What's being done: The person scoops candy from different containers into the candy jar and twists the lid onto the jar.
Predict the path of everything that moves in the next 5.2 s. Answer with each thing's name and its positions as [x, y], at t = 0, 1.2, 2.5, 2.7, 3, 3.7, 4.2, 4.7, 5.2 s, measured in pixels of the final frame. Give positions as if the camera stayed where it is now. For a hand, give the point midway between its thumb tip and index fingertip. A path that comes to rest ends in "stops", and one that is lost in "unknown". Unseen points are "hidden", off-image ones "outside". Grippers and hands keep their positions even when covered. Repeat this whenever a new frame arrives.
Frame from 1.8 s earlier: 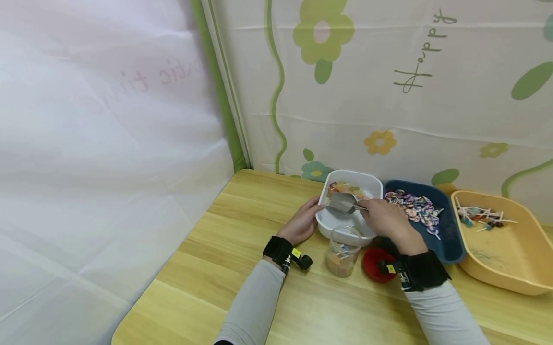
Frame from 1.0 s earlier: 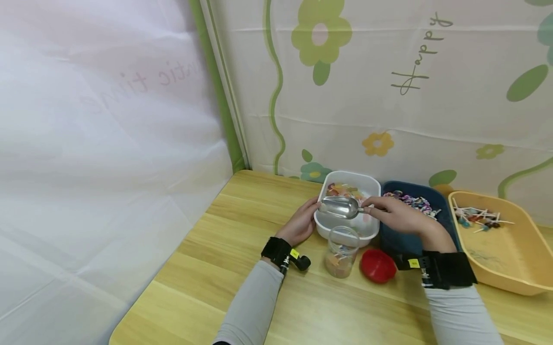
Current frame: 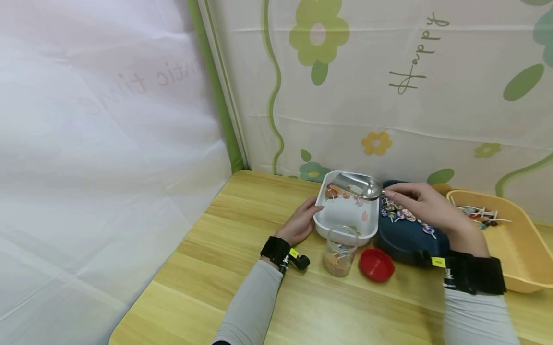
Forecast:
metal scoop: [362, 187] [387, 231] [358, 200] [354, 198] [343, 206] [341, 214] [347, 201] [377, 153] [383, 163]
right hand: [389, 197] [420, 230] [373, 212] [366, 208] [360, 212] [365, 217] [374, 205] [401, 173] [415, 181]

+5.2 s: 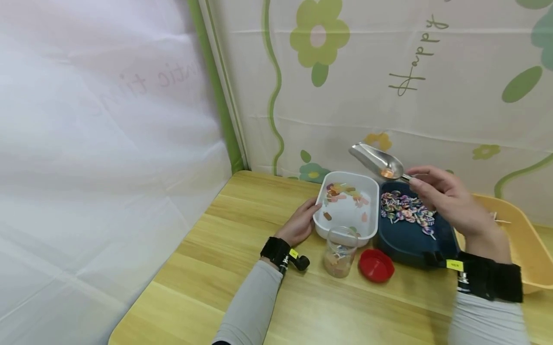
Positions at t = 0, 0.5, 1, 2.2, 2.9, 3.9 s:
metal scoop: [383, 164] [394, 214] [398, 234] [418, 213] [408, 215] [415, 209]
right hand: [414, 182] [432, 214] [433, 231] [439, 217] [430, 221] [443, 220]

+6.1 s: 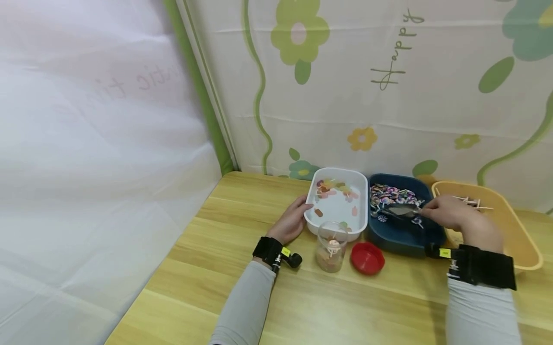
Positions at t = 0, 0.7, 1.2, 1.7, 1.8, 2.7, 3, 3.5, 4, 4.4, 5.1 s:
metal scoop: [413, 217] [393, 208] [398, 208] [417, 204] [422, 201] [396, 210] [382, 225] [375, 228] [379, 229] [387, 226] [423, 221]

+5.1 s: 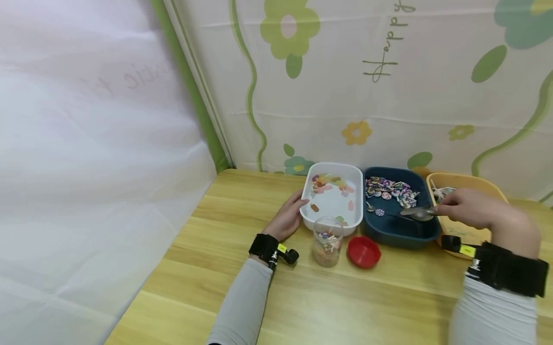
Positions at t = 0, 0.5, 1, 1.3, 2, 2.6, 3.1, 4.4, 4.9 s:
metal scoop: [418, 214] [393, 195] [388, 199] [388, 200] [397, 212] [378, 203] [370, 223] [422, 209] [405, 201]
right hand: [442, 215] [410, 200] [415, 201] [414, 205] [428, 214] [413, 207] [403, 218] [451, 209] unknown

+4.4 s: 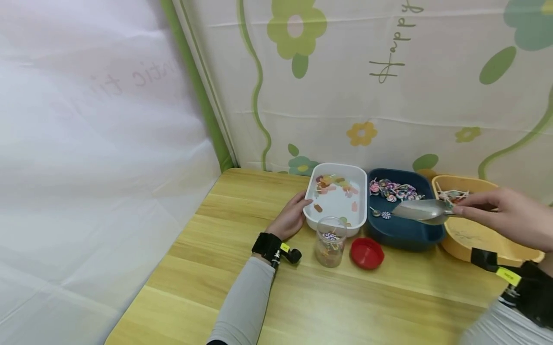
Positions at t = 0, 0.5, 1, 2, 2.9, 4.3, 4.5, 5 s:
metal scoop: [427, 211] [410, 203] [397, 196] [398, 201] [394, 190] [377, 221] [385, 218] [424, 201]

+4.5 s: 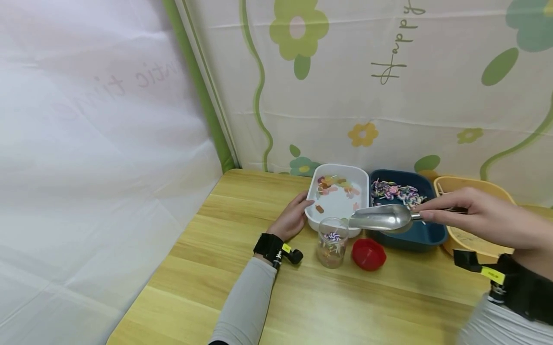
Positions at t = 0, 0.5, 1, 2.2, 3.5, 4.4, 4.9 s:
metal scoop: [387, 218] [427, 201] [418, 219] [404, 209] [385, 220] [401, 217] [430, 208]
right hand: [427, 214] [457, 204] [439, 216] [437, 214] [425, 211] [442, 213] [463, 207]

